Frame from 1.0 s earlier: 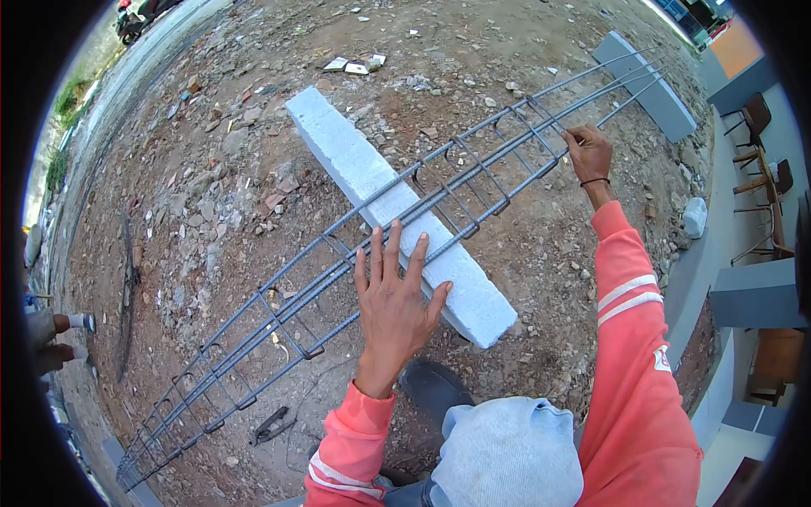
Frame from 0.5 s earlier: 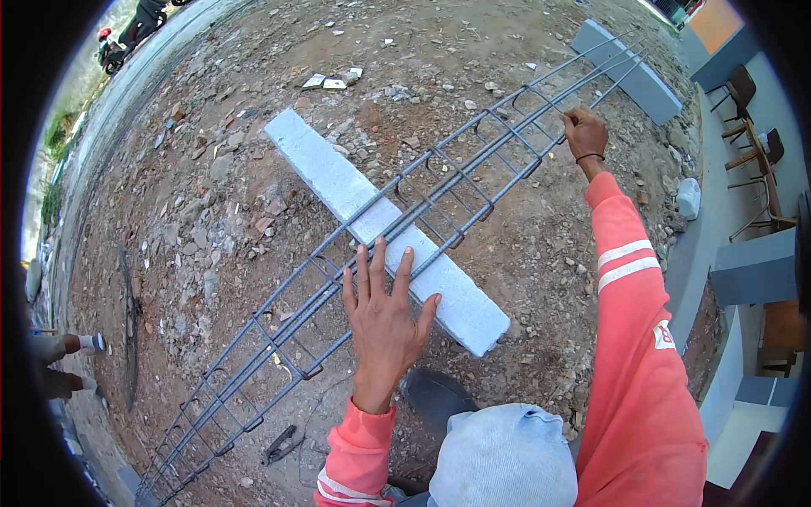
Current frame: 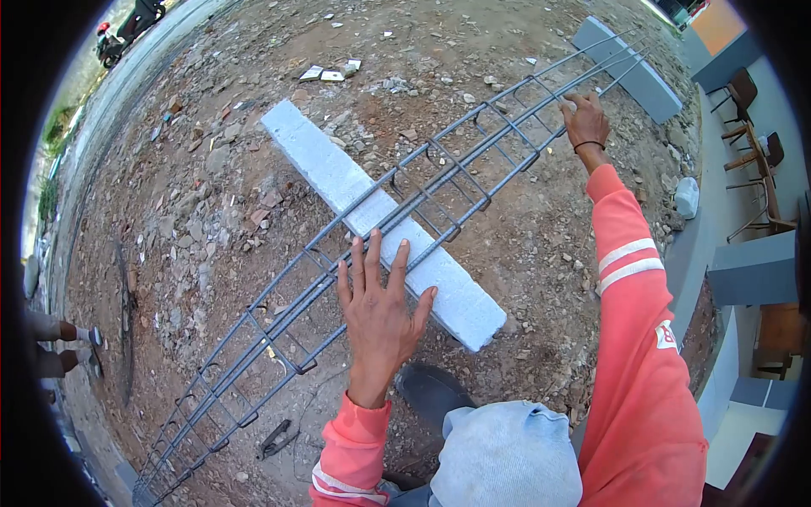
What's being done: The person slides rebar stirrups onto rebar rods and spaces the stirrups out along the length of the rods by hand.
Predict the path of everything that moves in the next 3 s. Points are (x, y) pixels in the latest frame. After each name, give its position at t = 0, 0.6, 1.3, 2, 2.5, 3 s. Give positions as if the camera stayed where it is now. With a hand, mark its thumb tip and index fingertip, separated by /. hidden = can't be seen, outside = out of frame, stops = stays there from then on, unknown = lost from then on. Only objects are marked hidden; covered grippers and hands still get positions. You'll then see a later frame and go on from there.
square steel rebar stirrup: (456, 172) (456, 172) (474, 157) (480, 154) stops
left hand: (428, 288)/(402, 244) (426, 289)/(400, 246) (463, 227)/(447, 202) stops
right hand: (560, 105)/(564, 105) (531, 119)/(536, 118) (486, 156)/(493, 154) (499, 145)/(505, 142) (560, 106)/(564, 102) (574, 96)/(575, 95)

